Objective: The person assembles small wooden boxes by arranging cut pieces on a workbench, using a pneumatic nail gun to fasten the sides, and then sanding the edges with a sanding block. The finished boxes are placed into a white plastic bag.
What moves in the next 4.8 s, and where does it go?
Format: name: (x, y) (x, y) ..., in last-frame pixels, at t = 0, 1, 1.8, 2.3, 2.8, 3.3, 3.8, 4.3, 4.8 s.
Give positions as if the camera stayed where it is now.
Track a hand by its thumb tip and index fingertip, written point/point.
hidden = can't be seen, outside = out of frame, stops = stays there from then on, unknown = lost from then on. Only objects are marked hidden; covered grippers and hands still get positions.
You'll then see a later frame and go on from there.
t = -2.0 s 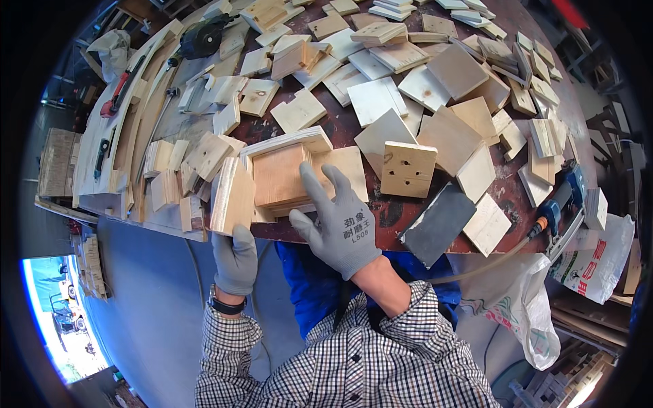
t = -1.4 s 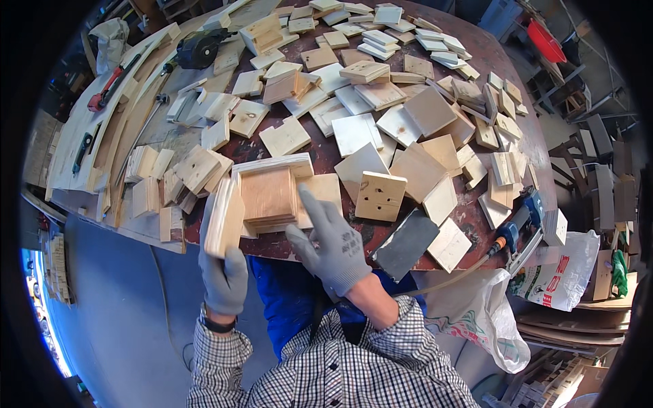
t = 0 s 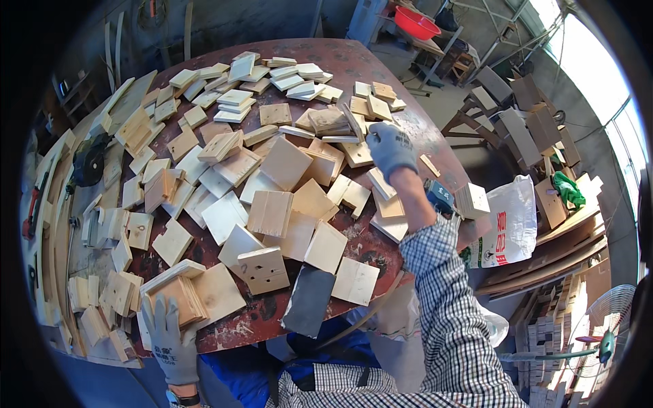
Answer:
pale square wood piece: hidden (250, 209) (175, 301) (175, 301) (174, 304) (174, 301) (171, 301) (169, 296) (173, 294)
left hand: (189, 329)/(170, 307) (200, 326)/(161, 299) (190, 324)/(164, 299) (188, 324)/(160, 301) (189, 328)/(148, 304) (185, 329)/(165, 306) (177, 327)/(161, 303) (176, 324)/(160, 300) (178, 318)/(166, 281)
right hand: (359, 140)/(362, 135) (287, 210)/(287, 223) (193, 311)/(194, 284) (204, 326)/(201, 279) (194, 325)/(187, 280) (193, 323)/(190, 280) (192, 322)/(190, 278) (187, 316)/(183, 268) (186, 319)/(189, 283)

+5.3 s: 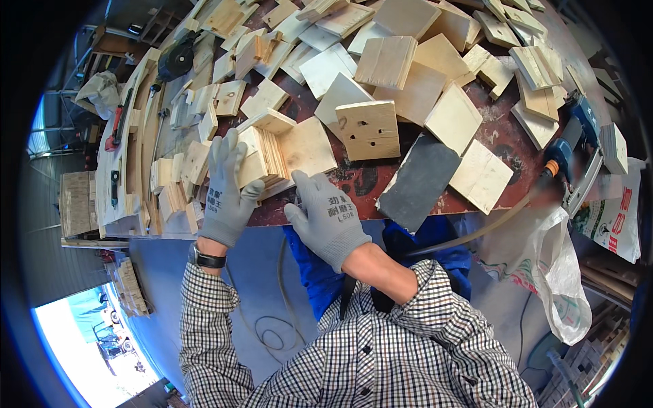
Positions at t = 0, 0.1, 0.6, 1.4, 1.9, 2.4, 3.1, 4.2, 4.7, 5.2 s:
pale square wood piece: (249, 158) (249, 158) (251, 157) (254, 157) (256, 157) (285, 117) (310, 139) (287, 156) (313, 132) (302, 158)
stack of tan plywood squares: (271, 158) (271, 158) (271, 158) (271, 158) (271, 158) (271, 158) (273, 170) (262, 174) (273, 170) (265, 171)
left hand: (264, 185)/(243, 143) (264, 186)/(240, 142) (270, 184)/(241, 138) (281, 172)/(225, 146) (281, 180)/(220, 147) (261, 193)/(206, 155) (256, 178)/(243, 145) (261, 191)/(244, 149) (257, 188)/(244, 137) (249, 181)/(236, 146)
right hand: (292, 208)/(300, 185) (294, 199)/(301, 175) (274, 173)/(287, 154) (274, 150)/(278, 130) (269, 151)/(280, 127) (303, 112)/(321, 95) (327, 136)/(342, 116) (305, 150)/(310, 141) (334, 124)/(339, 111) (318, 149)/(322, 138)

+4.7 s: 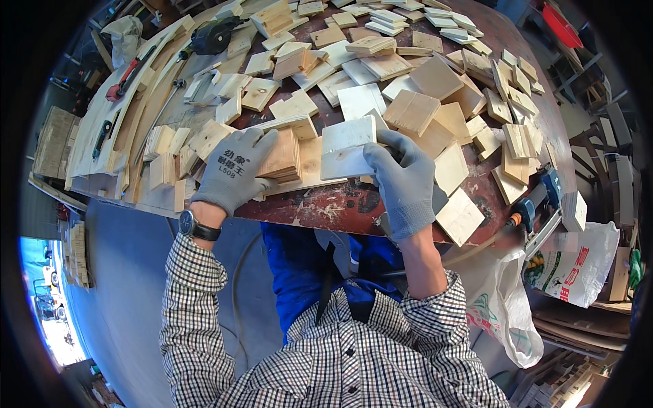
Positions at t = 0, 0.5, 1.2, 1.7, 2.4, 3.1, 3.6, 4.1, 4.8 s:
pale square wood piece: (348, 148) (325, 167) (275, 157) hidden hidden hidden hidden hidden hidden
stack of reddish plywood squares: (278, 153) (273, 149) (220, 135) (274, 150) (273, 150) (272, 145) (277, 145) stops
stack of tan plywood squares: (286, 171) (282, 169) (232, 130) (285, 167) (276, 176) (280, 168) stops
left hand: (265, 183)/(273, 132) (263, 173)/(265, 136) (234, 167)/(214, 142) (271, 186)/(263, 143) (272, 180)/(253, 131) (253, 178)/(249, 121) (275, 176)/(273, 121) (271, 174)/(266, 120) (265, 163)/(276, 128)
right hand: (372, 146)/(371, 138) (344, 163)/(344, 156) (293, 157)/(301, 152) (303, 153)/(303, 146) (295, 174)/(304, 139) (293, 177)/(307, 136) (296, 175)/(309, 137) (297, 180)/(312, 140) (302, 172)/(314, 146)

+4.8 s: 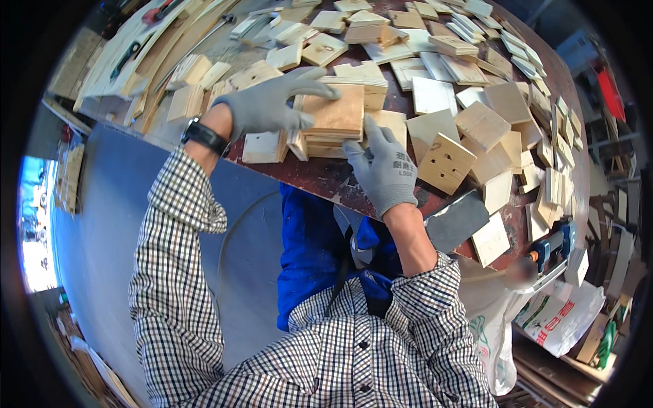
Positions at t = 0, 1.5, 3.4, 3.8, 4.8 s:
stack of reddish plywood squares: (333, 110) (315, 106) (329, 93) (382, 175) (385, 191)
wooden corner jig: (367, 102) (367, 102) (367, 102) (367, 102) (339, 110)
left hand: (315, 124)/(334, 90) (298, 135)/(313, 91) (306, 118)/(327, 73) (358, 224)/(373, 186) (317, 153)/(273, 113)
right hand: (350, 145)/(367, 122) (326, 144)/(349, 119) (373, 138)/(362, 133) (399, 194)/(396, 188) (353, 160)/(378, 122)

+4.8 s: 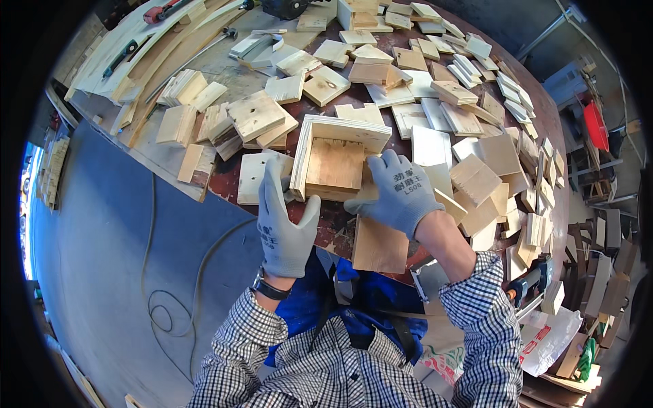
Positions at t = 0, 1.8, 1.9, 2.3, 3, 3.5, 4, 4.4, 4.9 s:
wooden corner jig: (340, 155) (326, 158) (326, 155) (338, 159) (340, 158) (329, 156) (342, 156) (357, 154) (349, 153)
blue pneumatic nail gun: (531, 283) (531, 283) (531, 283) (531, 283) (531, 283) (533, 285) (528, 281) (543, 290) (598, 263)
left hand: (315, 199)/(275, 156) (305, 189)/(279, 149) (304, 189)/(274, 150) (316, 194)/(319, 172) (324, 193)/(324, 174) (318, 190)/(316, 170) (334, 192)/(321, 168) (346, 194)/(334, 172) (339, 193)/(327, 170)
right hand: (349, 207)/(376, 167) (540, 303)/(537, 301) (538, 292)/(535, 292) (454, 221)/(475, 169) (345, 127)/(349, 124) (556, 272)/(548, 274) (524, 270)/(532, 280) (537, 275)/(537, 278) (612, 279)/(596, 247)

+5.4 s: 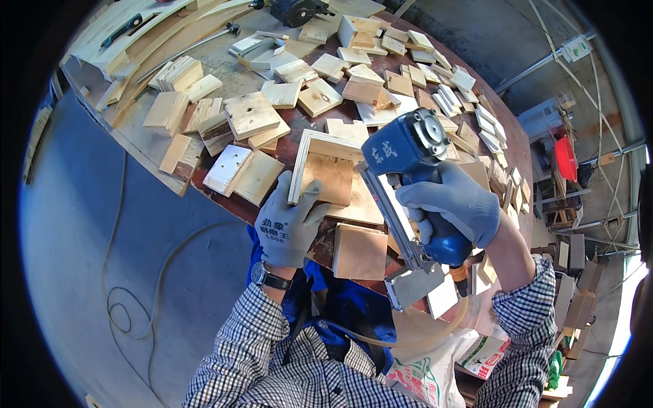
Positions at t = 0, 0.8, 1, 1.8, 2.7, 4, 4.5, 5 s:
stack of reddish plywood squares: (360, 252) (360, 252) (360, 252) (360, 252) (360, 252) (352, 244) (345, 240) (350, 244)
wooden corner jig: (335, 170) (331, 167) (331, 167) (329, 166) (308, 172) (335, 171) stops
blue pneumatic nail gun: (413, 184) (393, 180) (395, 181) (387, 174) (366, 186) (522, 269) (518, 275) (511, 281)
left hand: (322, 206)/(318, 182) (323, 207)/(318, 184) (324, 208)/(319, 185) (322, 201)/(301, 165) (321, 199)/(290, 170) (336, 265)/(366, 217) (326, 261)/(359, 213) (333, 261)/(364, 218)
right hand: (404, 194)/(406, 200) (375, 204)/(379, 191) (379, 200)/(381, 187) (373, 186)/(376, 188) (354, 211)/(360, 212) (511, 289)/(505, 285) (510, 303)/(501, 294) (504, 300)/(496, 296)

